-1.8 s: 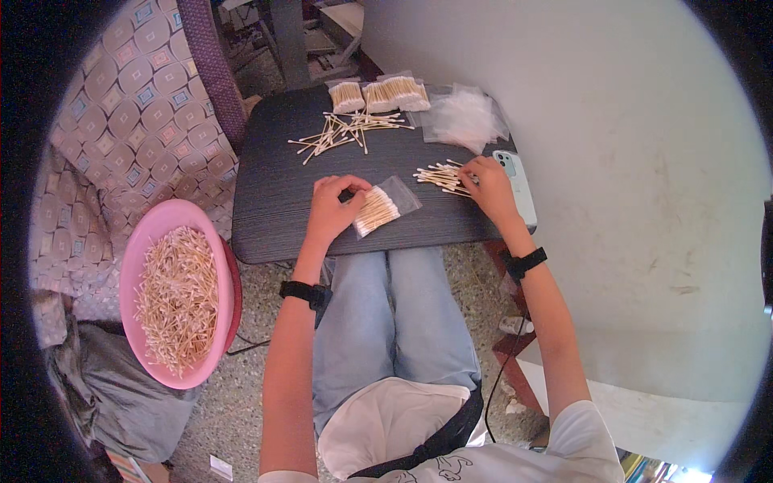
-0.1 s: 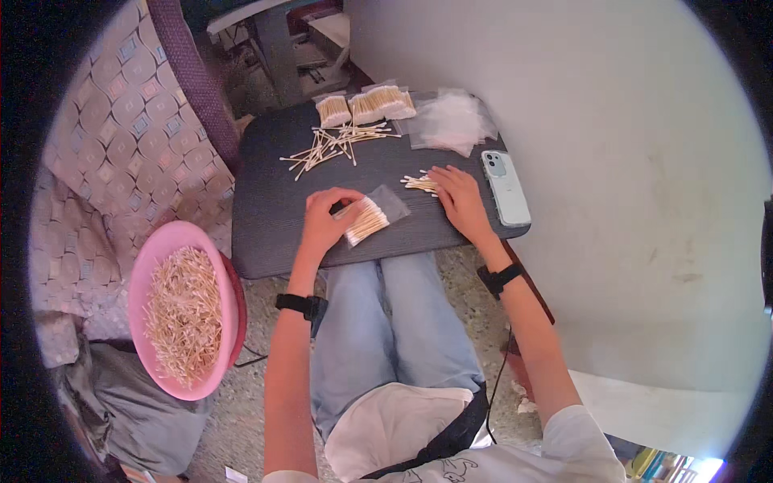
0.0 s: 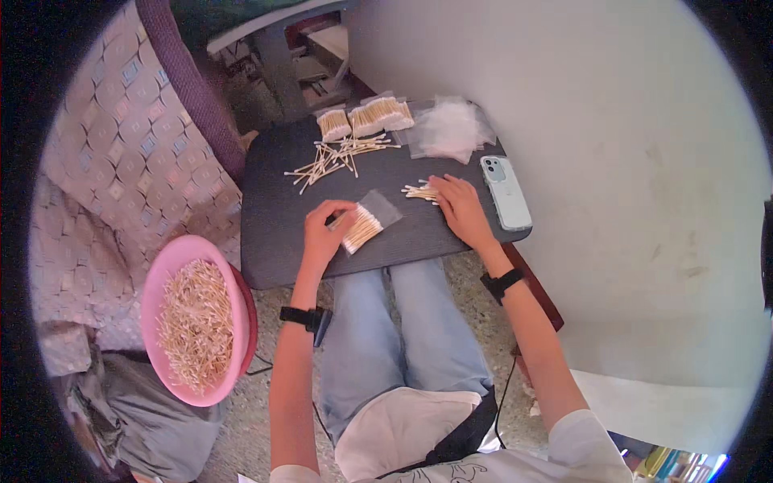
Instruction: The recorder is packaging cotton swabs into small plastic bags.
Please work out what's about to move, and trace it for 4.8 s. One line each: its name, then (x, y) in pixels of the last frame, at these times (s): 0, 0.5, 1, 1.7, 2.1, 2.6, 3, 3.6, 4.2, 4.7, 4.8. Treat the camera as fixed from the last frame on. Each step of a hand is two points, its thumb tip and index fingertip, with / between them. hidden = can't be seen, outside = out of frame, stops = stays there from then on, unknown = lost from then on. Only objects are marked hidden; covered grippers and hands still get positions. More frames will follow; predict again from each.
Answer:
small clear bag of cotton swabs: (366, 223) (328, 211) stops
left hand: (354, 214)/(353, 207) (425, 216)/(411, 181) (430, 208)/(416, 176) (421, 201)/(419, 184) (422, 198)/(417, 178) (424, 199)/(422, 181) (432, 198)/(422, 179) (429, 198)/(415, 174) (420, 209)/(424, 187) (427, 210)/(423, 188) (427, 207)/(424, 186)
right hand: (439, 197)/(431, 180) (449, 191)/(442, 175) (441, 187)/(434, 170) (439, 192)/(439, 187) (453, 181)/(454, 180) (446, 178)/(443, 175) (448, 179)/(438, 173) (451, 190)/(438, 176) (448, 196)/(443, 188) stops

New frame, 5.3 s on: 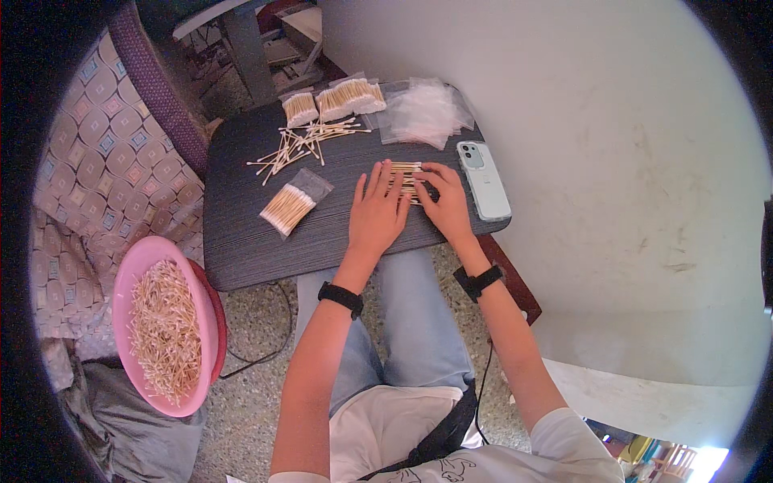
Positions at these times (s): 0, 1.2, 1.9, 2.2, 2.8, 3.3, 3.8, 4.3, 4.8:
right hand: (418, 185)/(418, 174) (428, 177)/(431, 172) (427, 177)/(430, 174) (429, 175)/(431, 172) (433, 173)/(434, 170) (426, 177)/(428, 172) (429, 177)/(427, 170) (431, 183)/(422, 168) (432, 186)/(419, 165)

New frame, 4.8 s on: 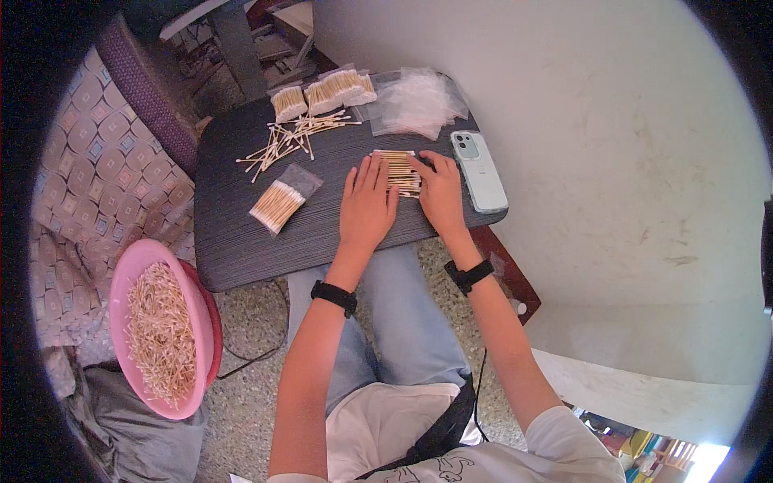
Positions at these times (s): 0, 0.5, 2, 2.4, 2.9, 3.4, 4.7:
left hand: (394, 187)/(382, 159) (393, 185)/(368, 153) (389, 214)/(386, 194) (388, 216)/(386, 199) (389, 218)/(388, 197) (390, 216)/(388, 192) (386, 211)/(383, 188)
right hand: (425, 178)/(411, 157) (406, 173)/(413, 146) (411, 218)/(411, 190) (413, 214)/(417, 189) (407, 214)/(408, 192) (417, 213)/(415, 197) (414, 196)/(417, 185)

